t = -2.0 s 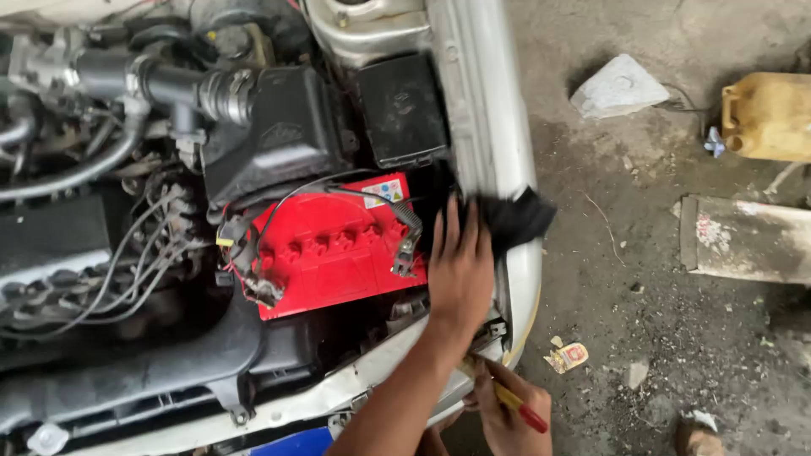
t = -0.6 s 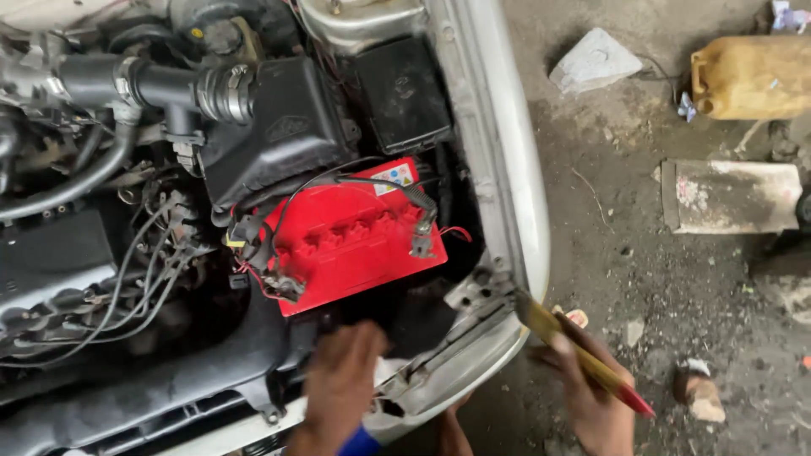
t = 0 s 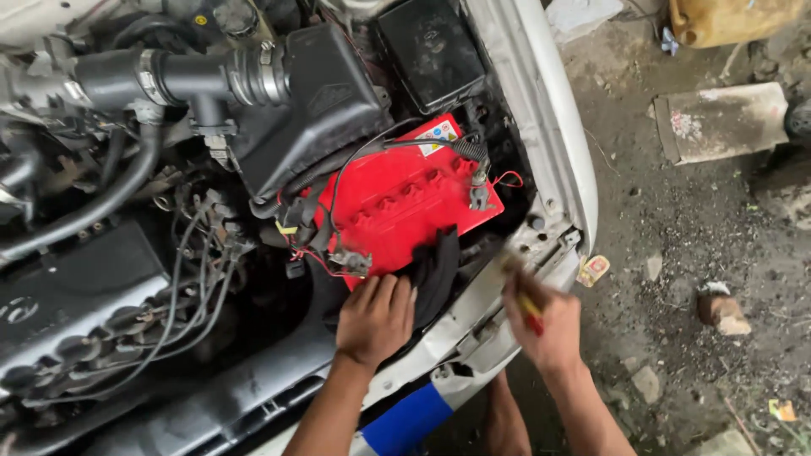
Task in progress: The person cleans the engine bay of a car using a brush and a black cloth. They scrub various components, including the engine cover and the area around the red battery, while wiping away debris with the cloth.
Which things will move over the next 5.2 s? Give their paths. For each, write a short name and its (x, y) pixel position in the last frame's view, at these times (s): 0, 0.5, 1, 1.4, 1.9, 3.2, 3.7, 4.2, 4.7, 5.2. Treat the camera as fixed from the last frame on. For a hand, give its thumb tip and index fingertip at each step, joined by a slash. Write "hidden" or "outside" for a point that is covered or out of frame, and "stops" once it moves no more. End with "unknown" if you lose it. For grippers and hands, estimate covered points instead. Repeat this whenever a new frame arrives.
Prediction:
yellow paintbrush with red tip: (523, 298) (555, 319) (558, 297) (517, 298) (497, 332) (577, 270) (570, 308) (488, 301) (535, 445) (556, 422)
black cloth: (428, 279) (432, 282) (437, 287) (433, 289) (429, 290) (426, 287) (433, 280) (428, 292) (517, 295) (567, 252)
left hand: (415, 290)/(404, 280) (428, 300)/(408, 293) (418, 306)/(413, 294) (415, 304)/(408, 297) (409, 308)/(400, 303) (413, 307)/(404, 303) (413, 302)/(405, 298) (411, 309)/(403, 301) (482, 304)/(499, 284) (558, 261)/(565, 250)
right hand: (506, 289)/(511, 276) (530, 305)/(532, 313) (539, 283)/(540, 258) (499, 292)/(501, 276) (480, 312)/(480, 318) (560, 269)/(570, 256) (540, 286)/(545, 285) (466, 293)/(470, 301) (536, 423)/(529, 414) (555, 399)/(544, 386)

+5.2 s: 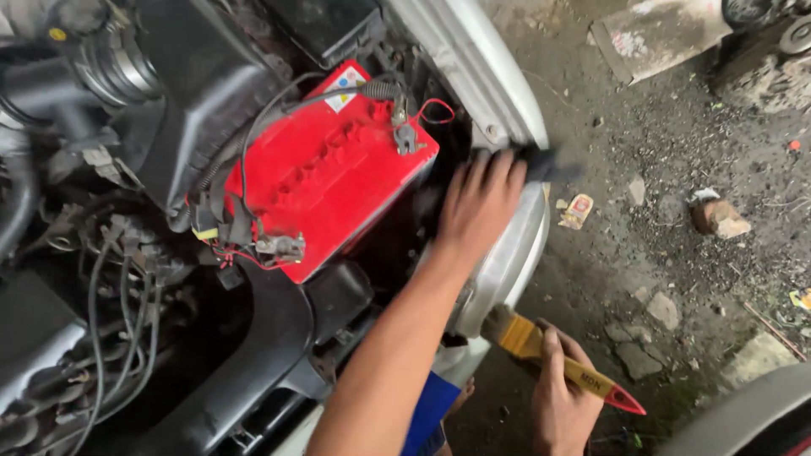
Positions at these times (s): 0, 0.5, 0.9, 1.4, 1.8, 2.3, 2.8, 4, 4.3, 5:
yellow paintbrush with red tip: (561, 361) (549, 342) (516, 403) outside outside (396, 382) (363, 303) (308, 323) (259, 366) (204, 341)
black cloth: (520, 167) (460, 269) (442, 285) (387, 374) (408, 348) (227, 393) (220, 388) outside outside outside
left hand: (513, 180)/(516, 166) (443, 299)/(437, 291) (415, 299)/(422, 285) (377, 392)/(382, 381) (393, 363)/(399, 354) (222, 392)/(197, 386) (225, 400)/(192, 409) (144, 455)/(152, 429) outside/(145, 429) outside/(134, 436)
right hand: (553, 335)/(538, 325) (543, 318)/(530, 308) (512, 372)/(498, 360) (489, 443)/(479, 425) outside/(457, 446) (350, 369)/(379, 341) (333, 293)/(345, 291) (272, 320)/(280, 301) (236, 366)/(234, 352) (199, 342)/(180, 322)

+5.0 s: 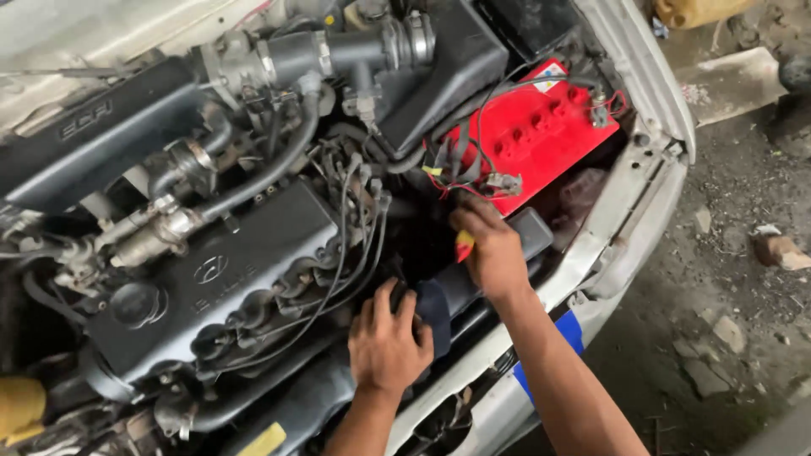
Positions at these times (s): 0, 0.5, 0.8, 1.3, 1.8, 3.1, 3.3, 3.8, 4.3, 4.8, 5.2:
yellow paintbrush with red tip: (466, 233) (428, 234) (412, 204) (389, 212) (447, 240) (485, 357) (502, 368) (549, 319) (579, 309) (570, 274) (633, 299)
right hand: (461, 235)/(451, 217) (434, 238)/(425, 234) (421, 230)/(436, 232) (410, 242)/(406, 237) (429, 255)/(445, 261) (468, 335)/(465, 323) (494, 342)/(498, 335) (512, 301)/(517, 291) (563, 282)/(571, 283) (561, 251)/(557, 255) (626, 277)/(627, 272)

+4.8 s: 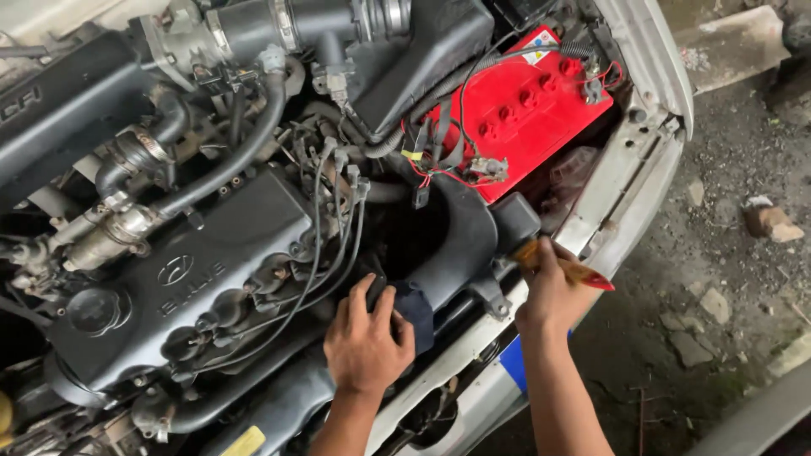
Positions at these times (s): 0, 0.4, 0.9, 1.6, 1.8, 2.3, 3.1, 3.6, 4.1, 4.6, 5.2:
yellow paintbrush with red tip: (558, 263) (623, 290) (546, 274) (537, 270) (539, 268) (536, 268) (537, 268) (543, 269) stops
black cloth: (408, 310) (416, 314) (497, 254) (483, 256) (479, 242) (476, 208) (501, 233) (472, 271) (485, 264) (464, 246) (434, 276)
left hand: (393, 316)/(391, 290) (396, 313)/(398, 286) (489, 232)/(491, 198) (472, 249)/(455, 218) (462, 234)/(450, 214) (461, 198)/(434, 192) (497, 248)/(463, 205) (463, 303)/(454, 250) (479, 289)/(461, 235) (472, 245)/(437, 236) (440, 260)/(413, 277)
right hand: (548, 239)/(544, 242) (616, 268)/(618, 261) (506, 278)/(538, 248) (518, 261)/(532, 248) (518, 257)/(530, 250) (521, 253)/(527, 252) (507, 260)/(532, 251) (526, 256)/(533, 251) (531, 256)/(535, 253) stops

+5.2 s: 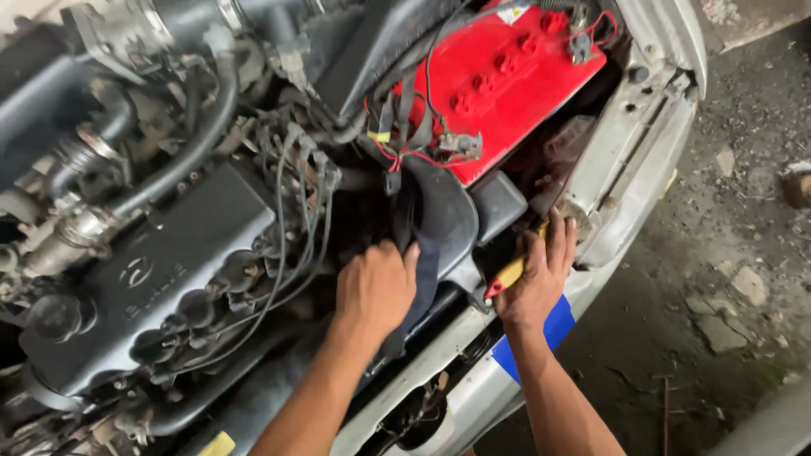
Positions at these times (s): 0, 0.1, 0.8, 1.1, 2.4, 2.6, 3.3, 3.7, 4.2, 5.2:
yellow paintbrush with red tip: (526, 255) (528, 254) (531, 254) (538, 254) (551, 262) (549, 263) (546, 259) (546, 260) (549, 260) (542, 258)
black cloth: (412, 266) (406, 243) (479, 169) (519, 215) (494, 197) (465, 183) (473, 194) (473, 160) (474, 158) (390, 305)
left hand: (416, 248)/(390, 267) (417, 255)/(388, 237) (542, 200)/(537, 192) (525, 217)/(530, 181) (518, 236)/(535, 197) (539, 213)/(537, 195) (524, 226)/(538, 204) (540, 204)/(530, 198) (536, 204)/(527, 196) (409, 241)/(376, 267)
right hand: (512, 238)/(513, 230) (513, 239)/(515, 231) (489, 272)/(529, 232) (522, 238)/(532, 233) (537, 245)/(542, 236) (513, 258)/(541, 236) (519, 245)/(535, 241) (521, 247)/(535, 239) (510, 264)/(540, 239) (500, 259)/(532, 237)

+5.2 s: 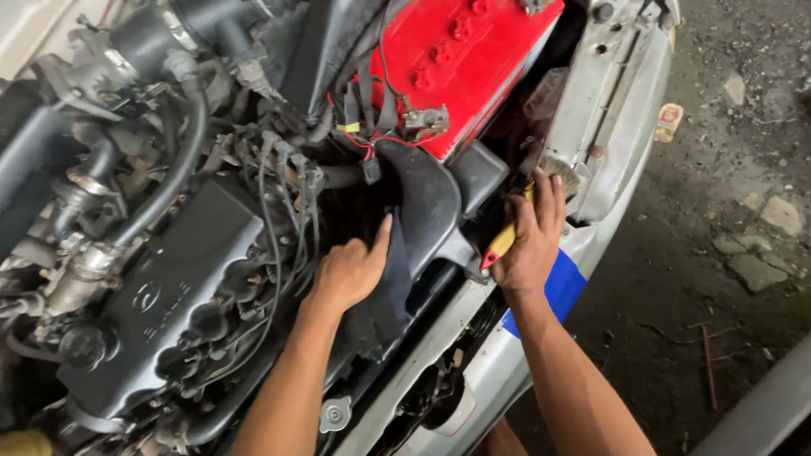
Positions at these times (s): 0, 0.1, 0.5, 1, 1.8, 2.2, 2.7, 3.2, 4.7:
yellow paintbrush with red tip: (520, 218) (518, 220) (516, 223) (514, 229) (539, 281) (559, 300) (455, 373) outside (655, 402)
black cloth: (384, 291) (385, 291) (415, 240) (408, 249) (359, 298) (360, 307) (365, 309) (353, 315) (507, 243)
left hand: (389, 225)/(367, 258) (393, 224)/(375, 259) (430, 277)/(397, 226) (410, 277)/(401, 229) (352, 321)/(348, 293) (363, 319)/(348, 291) (363, 320)/(348, 294) (353, 333)/(340, 293) (524, 287)/(527, 257)
right hand: (476, 226)/(509, 199) (496, 207)/(505, 199) (493, 210)/(498, 203) (499, 212)/(501, 208) (492, 277)/(490, 260) (519, 286)/(524, 270) (447, 402)/(422, 381) outside/(358, 453) (630, 360)/(632, 352)

